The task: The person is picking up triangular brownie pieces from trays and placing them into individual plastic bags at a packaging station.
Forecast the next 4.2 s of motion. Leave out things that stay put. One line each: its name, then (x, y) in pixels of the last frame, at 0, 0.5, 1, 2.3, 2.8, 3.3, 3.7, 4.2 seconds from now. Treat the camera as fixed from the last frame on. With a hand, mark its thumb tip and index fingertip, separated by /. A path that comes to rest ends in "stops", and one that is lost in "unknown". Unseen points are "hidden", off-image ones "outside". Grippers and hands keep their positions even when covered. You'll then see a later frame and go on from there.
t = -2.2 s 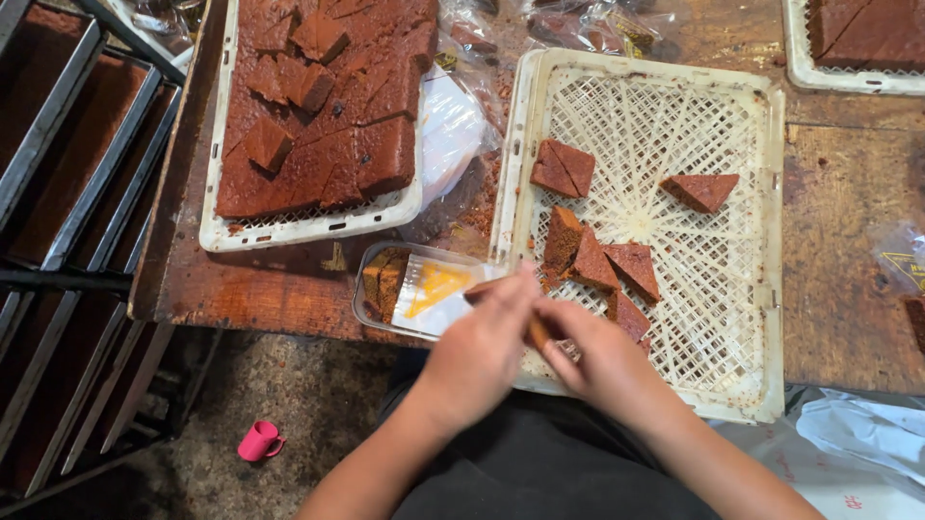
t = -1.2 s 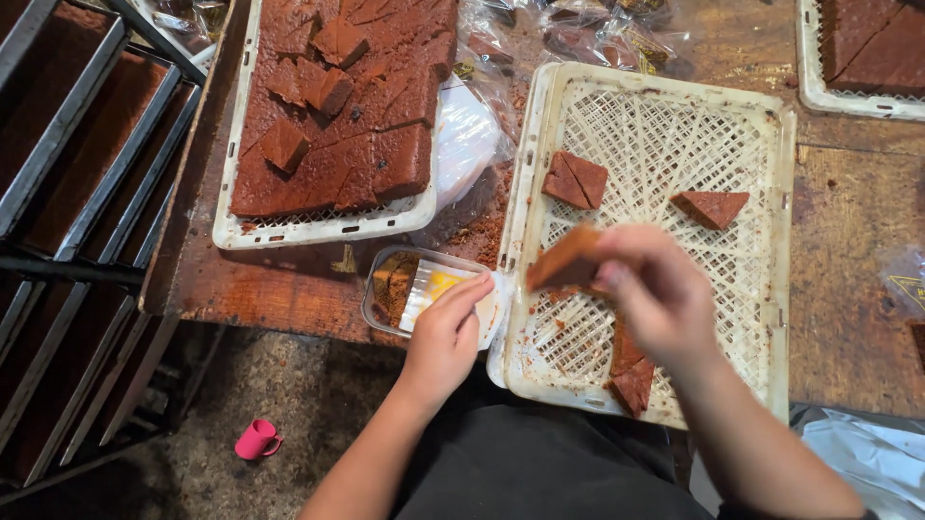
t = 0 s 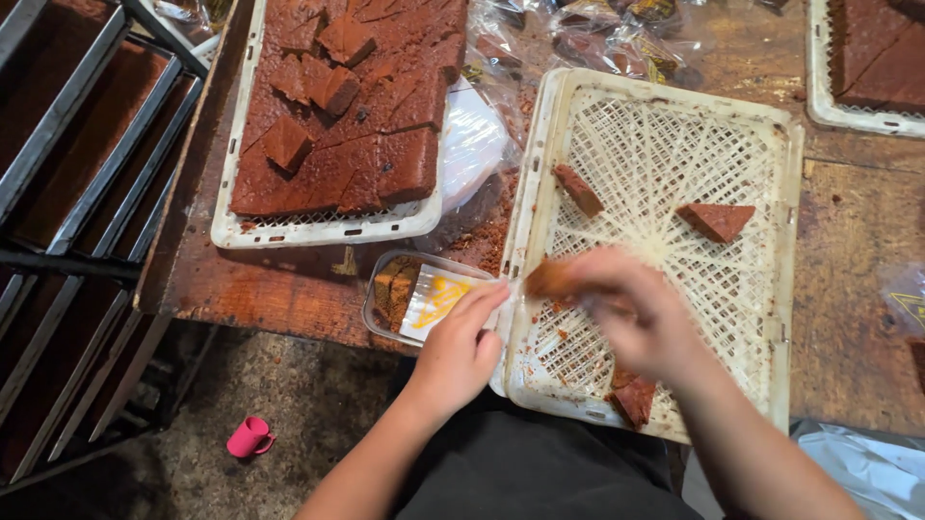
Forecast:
triangular brownie piece: (577, 188) (577, 188) (555, 269) hidden hidden hidden hidden hidden
triangular brownie piece: (653, 294) (653, 294) (653, 294) (653, 294) (653, 294) (653, 294) (653, 294) (640, 254)
triangular brownie piece: (650, 296) (650, 296) hidden (690, 292) (686, 269) (509, 315) hidden hidden
clear plastic bag with yellow logo: hidden hidden hidden (454, 302) (463, 304) (486, 303) hidden hidden
left hand: (484, 333)/(507, 292) (488, 346)/(493, 333) (481, 323)/(496, 303) (466, 336)/(479, 317) (472, 318)/(463, 316) (522, 358)/(561, 332) (485, 341)/(485, 335) (474, 322)/(473, 318)
right hand: (579, 297)/(563, 270) (617, 207)/(623, 149) (555, 279)/(537, 257) (707, 301)/(699, 279) (682, 283)/(708, 267) (548, 356)/(544, 324) (687, 294)/(709, 244) (646, 269)/(659, 241)

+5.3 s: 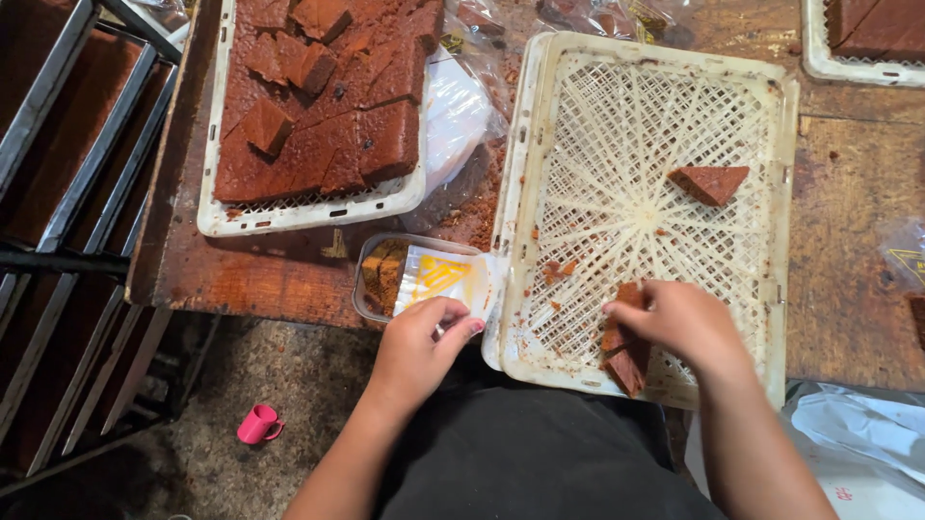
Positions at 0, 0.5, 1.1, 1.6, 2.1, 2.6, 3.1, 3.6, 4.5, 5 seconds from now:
triangular brownie piece: (624, 315) (514, 306) (537, 283) hidden hidden hidden hidden hidden hidden hidden
triangular brownie piece: (627, 367) hidden hidden (628, 356) (523, 308) (524, 294) (554, 307) hidden hidden hidden
triangular brownie piece: (710, 182) (710, 182) (710, 182) (710, 182) (710, 182) (710, 182) (710, 182) (709, 177) (489, 287) hidden
clear plastic bag with yellow logo: (441, 283) (481, 290) (534, 285) hidden hidden hidden hidden hidden hidden hidden
clear plastic bag with yellow logo: hidden hidden (440, 288) (446, 283) (496, 293) (530, 300) (568, 297) hidden hidden hidden
clear plastic bag with yellow logo: hidden hidden hidden hidden hidden (438, 284) (438, 284) (444, 284) (451, 253) hidden
left hand: (473, 324)/(467, 320) (485, 310)/(511, 264) (547, 369)/(587, 332) (472, 320)/(464, 313) (499, 323)/(535, 278) (510, 306)/(532, 254) (581, 371)/(630, 338) (476, 318)/(469, 319) (474, 307)/(496, 248) (261, 269)/(213, 243)
right hand: (610, 301)/(637, 311) (544, 329)/(527, 314) (575, 312)/(566, 286) (612, 379)/(608, 380) (548, 338)/(533, 313) (558, 334)/(555, 314) (577, 318)/(587, 282) (724, 202)/(710, 155) (519, 318)/(497, 305) (632, 186)/(658, 116)

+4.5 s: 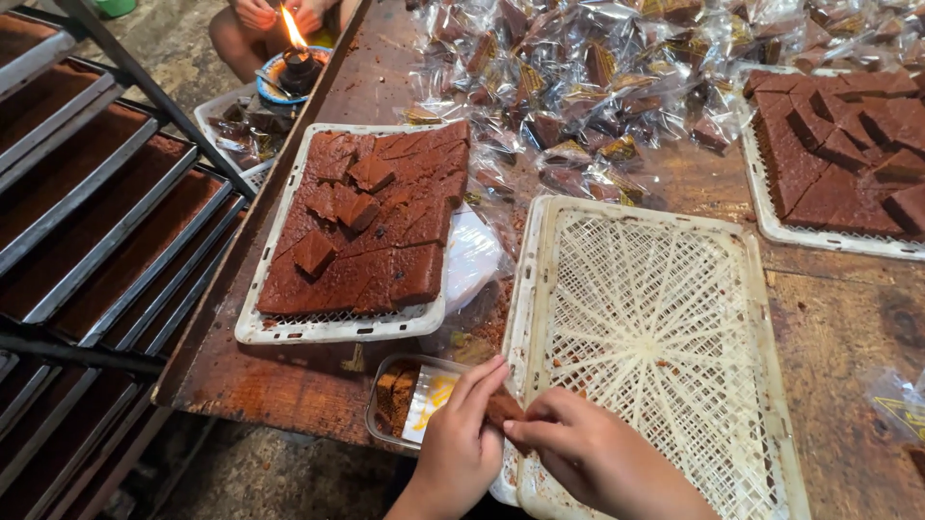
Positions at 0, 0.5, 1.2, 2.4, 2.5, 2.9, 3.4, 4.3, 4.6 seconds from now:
white tray with brownie slab: (358, 228) (358, 228) (399, 228) (662, 360) (648, 350) stops
triangular brownie piece: (363, 214) (363, 214) (363, 214) (363, 214) (363, 214) (363, 214) (680, 369) (560, 419) (551, 423)
triangular brownie piece: (347, 205) (347, 205) (347, 205) (347, 205) (347, 205) (347, 205) (660, 383) (641, 375) (641, 375)
left hand: (487, 428)/(509, 372) (290, 375)/(252, 347) (283, 333)/(281, 311) (507, 518)/(510, 465) outside/(499, 493) (454, 510)/(436, 471) (443, 472)/(416, 464) (490, 442)/(485, 427) (486, 434)/(472, 413)
right hand: (530, 442)/(510, 427) (625, 329)/(640, 277) (507, 250)/(503, 236) outside/(784, 484) outside/(816, 485) (690, 410)/(706, 367) (675, 387)/(659, 353) (577, 434)/(582, 408) (567, 445)/(565, 419)

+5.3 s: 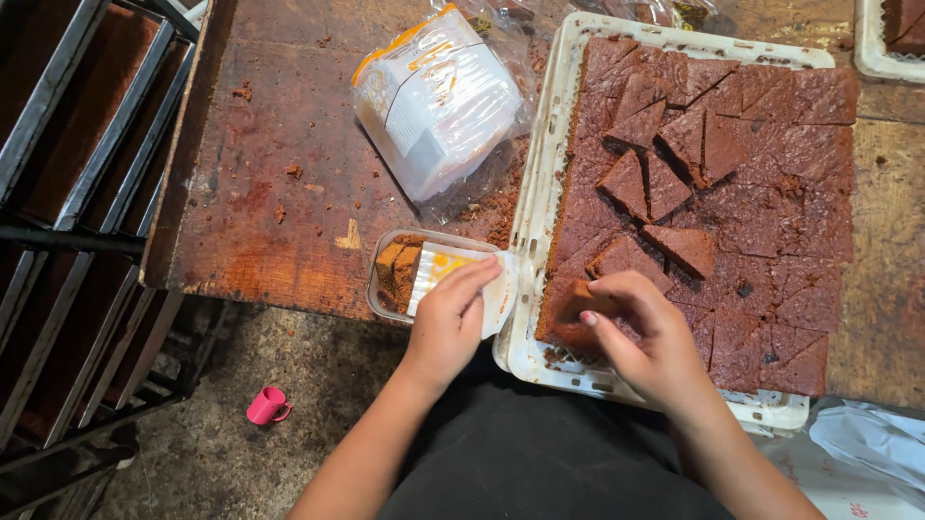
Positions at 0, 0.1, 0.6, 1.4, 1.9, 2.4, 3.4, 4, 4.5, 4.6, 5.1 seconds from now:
triangular brownie piece: (590, 300) (558, 297) (638, 98) hidden hidden hidden hidden hidden hidden hidden hidden
triangular brownie piece: (684, 247) (684, 247) (684, 247) (592, 299) (575, 323) hidden hidden hidden hidden hidden hidden
triangular brownie piece: (614, 260) (614, 260) (614, 260) (614, 260) (614, 260) (614, 260) (584, 288) (540, 321) hidden hidden hidden
triangular brownie piece: (646, 266) (646, 266) (646, 266) (646, 266) (646, 266) (646, 266) (646, 266) (646, 266) (646, 266) (646, 266) (593, 311)
clear plastic bag with yellow logo: (470, 286) (493, 288) (617, 133) hidden hidden hidden hidden hidden hidden hidden hidden
clear plastic bag with yellow logo: hidden hidden (458, 282) (470, 279) (486, 280) hidden hidden hidden hidden hidden hidden
clear plastic bag with yellow logo: hidden hidden hidden hidden hidden (458, 280) (471, 279) (505, 281) hidden hidden hidden
left hand: (483, 289)/(504, 270) (487, 300)/(518, 264) (499, 316)/(501, 297) (500, 294)/(497, 293) (509, 314)/(545, 283) (503, 316)/(501, 303) (491, 301)/(480, 296) (516, 320)/(548, 278) (487, 326)/(485, 324) (494, 323)/(489, 312) (496, 294)/(495, 283)
right hand: (586, 320)/(585, 283) (580, 319)/(567, 288) (692, 273)/(678, 207) (626, 331)/(640, 306) (608, 353)/(607, 326) (663, 285)/(662, 230) (599, 299)/(600, 278) (558, 333)/(542, 315) (692, 260)/(730, 189) (671, 288)/(691, 219) (622, 335)/(606, 311)

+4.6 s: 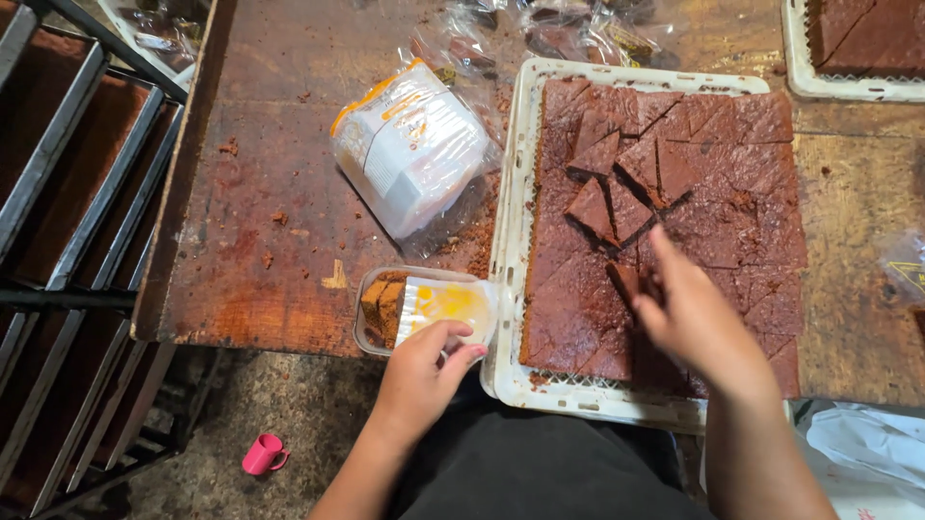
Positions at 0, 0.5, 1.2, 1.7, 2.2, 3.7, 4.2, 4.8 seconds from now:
triangular brownie piece: (624, 283) (564, 332) (600, 317) (537, 349) (568, 342) hidden hidden hidden
triangular brownie piece: hidden hidden hidden hidden hidden (617, 356) (617, 356) (526, 353)
clear plastic bag with yellow logo: (451, 311) (451, 310) (451, 314) (480, 292) (571, 347) hidden hidden hidden
clear plastic bag with yellow logo: hidden hidden hidden hidden (445, 321) (478, 309) hidden hidden
clear plastic bag with yellow logo: hidden hidden hidden hidden hidden hidden (443, 313) (481, 299)
left hand: (475, 349)/(469, 339) (474, 321)/(472, 311) (456, 319)/(456, 315) (498, 353)/(519, 298) (528, 376)/(558, 359) (506, 372)/(529, 323) (470, 353)/(464, 358) (503, 360)/(531, 323)
right hand: (638, 302)/(649, 237) (591, 352)/(574, 330) (613, 334)/(610, 312) (554, 372)/(532, 346) (601, 345)/(551, 318) (540, 367)/(529, 339) (614, 335)/(637, 234) (532, 357)/(525, 324)

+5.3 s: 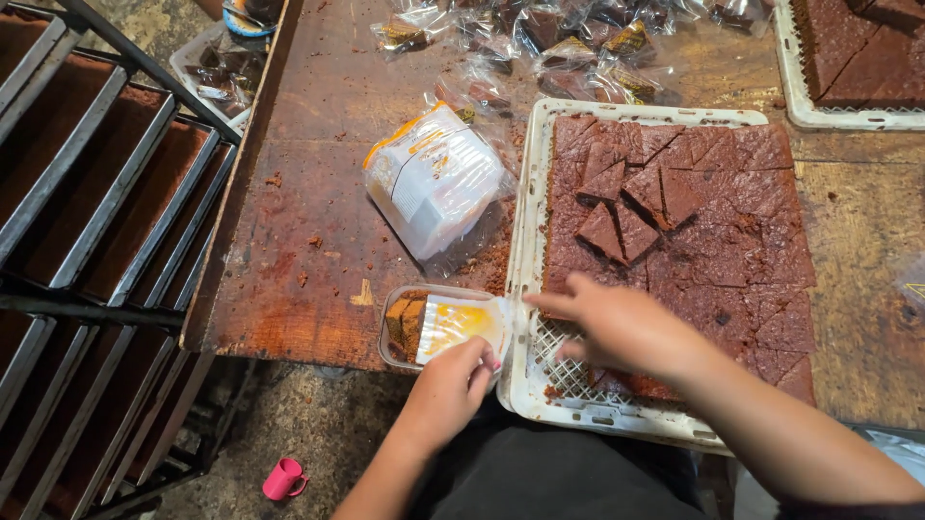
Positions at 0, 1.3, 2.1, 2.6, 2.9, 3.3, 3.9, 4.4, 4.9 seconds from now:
triangular brownie piece: (636, 234) (636, 234) (636, 234) (627, 233) (672, 242) (617, 287) (524, 363) stops
triangular brownie piece: (601, 231) (601, 231) (601, 231) (601, 231) (601, 231) (601, 231) (615, 221) (517, 313) hidden
triangular brownie piece: (556, 308) (583, 138) hidden hidden hidden hidden hidden hidden hidden
triangular brownie piece: hidden (563, 312) (509, 306) hidden hidden hidden hidden hidden hidden
clear plastic bag with yellow logo: (462, 326) (589, 119) hidden hidden hidden hidden hidden hidden hidden
clear plastic bag with yellow logo: hidden (460, 326) (506, 302) hidden hidden hidden hidden hidden hidden
clear plastic bag with yellow logo: hidden hidden (450, 325) (459, 326) (460, 327) (501, 319) (462, 320) (506, 306) hidden
left hand: (493, 367)/(484, 370) (495, 356)/(488, 350) (516, 375)/(542, 331) (493, 371)/(483, 376) (472, 364)/(484, 354) (520, 374)/(548, 332) (467, 356)/(489, 322) (521, 372)/(537, 330) (493, 370)/(485, 373)
right hand: (563, 345)/(530, 294) (603, 302)/(569, 220) (549, 347)/(549, 315) (615, 215)/(620, 198) (651, 254)/(663, 244) (548, 357)/(546, 342) (612, 227)/(619, 209) (547, 365)/(541, 319) (564, 330)/(538, 297)

